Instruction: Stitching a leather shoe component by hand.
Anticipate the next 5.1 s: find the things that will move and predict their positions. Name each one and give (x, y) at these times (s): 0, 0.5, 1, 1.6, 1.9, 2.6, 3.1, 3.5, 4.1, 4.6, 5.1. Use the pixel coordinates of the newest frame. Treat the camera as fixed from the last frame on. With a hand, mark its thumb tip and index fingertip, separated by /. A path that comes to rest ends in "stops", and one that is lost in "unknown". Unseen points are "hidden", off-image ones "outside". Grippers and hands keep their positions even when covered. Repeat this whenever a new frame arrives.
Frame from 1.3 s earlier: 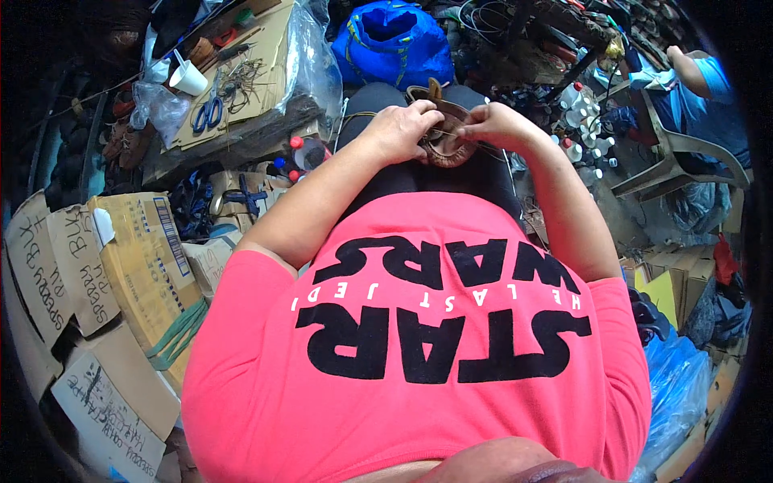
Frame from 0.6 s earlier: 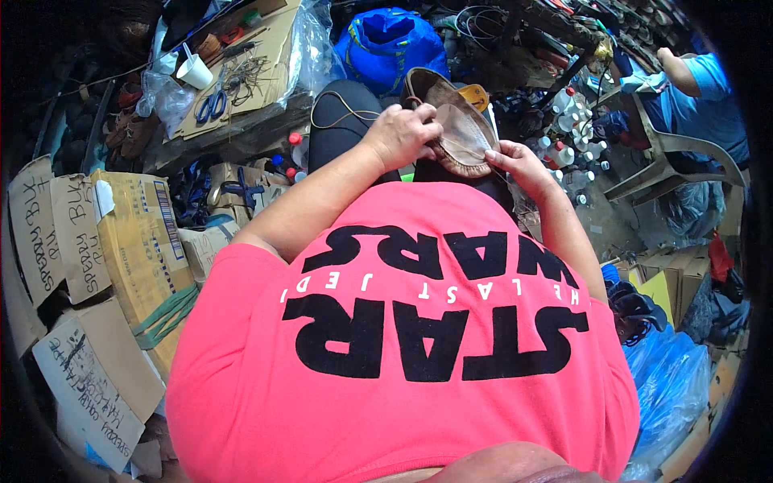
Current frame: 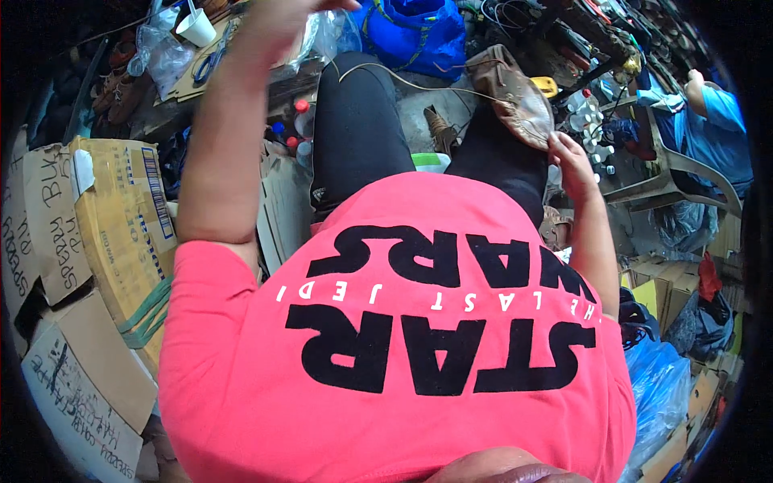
brown leather shoe upper: (515, 99) (531, 105) (488, 87) (459, 80) (459, 92) (462, 107) (462, 110) (461, 111) (460, 112) (465, 102) (456, 104)
tan stitching thread: (417, 86) (365, 100) (333, 114) (378, 98) (381, 102) (429, 147) (424, 149) (423, 152) (421, 153) (429, 147) (449, 103)
left hand: outside (89, 54)/(113, 27) (162, 24)/(163, 9) (471, 125)/(465, 108) (476, 140)/(470, 123) (475, 97)/(477, 93) (474, 106)/(485, 109) (478, 108)/(487, 113) (477, 117)/(488, 116) (446, 124)/(459, 97) (403, 92)/(429, 79)
right hand: (547, 132)/(542, 139) (563, 144)/(563, 145) (518, 107)/(516, 117) (477, 98)/(482, 103) (489, 121)/(501, 128) (517, 126)/(507, 111) (505, 120)/(497, 112) (504, 120)/(497, 112) (507, 129)/(495, 119) (497, 129)/(490, 119) (500, 142)/(484, 123)

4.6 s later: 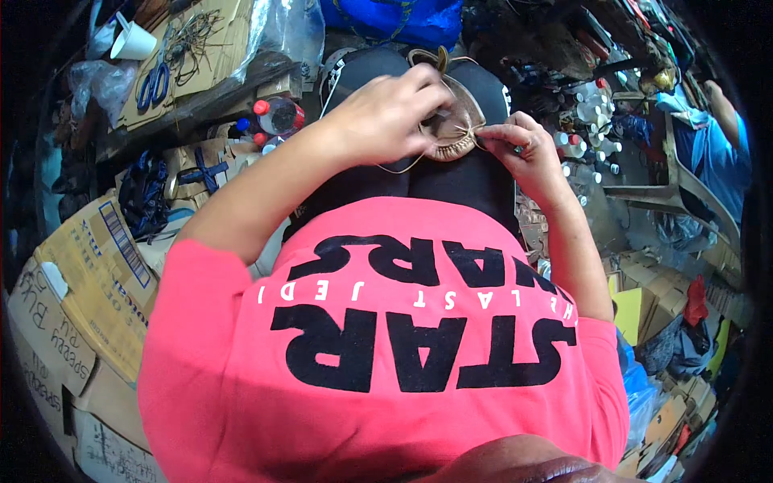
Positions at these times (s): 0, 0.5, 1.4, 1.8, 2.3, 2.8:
tan stitching thread: (402, 169) (431, 115) (455, 130) (463, 135) (463, 132) (472, 132)
left hand: (425, 142)/(444, 109) (372, 103)/(405, 86) (432, 124)/(447, 120) (447, 124)/(459, 122) (449, 132)/(452, 125) (439, 124)/(437, 118)
right hand: (488, 146)/(482, 134) (490, 162)/(474, 139) (504, 149)/(478, 133) (492, 146)/(473, 131) (477, 139)/(474, 126) (496, 147)/(499, 138)

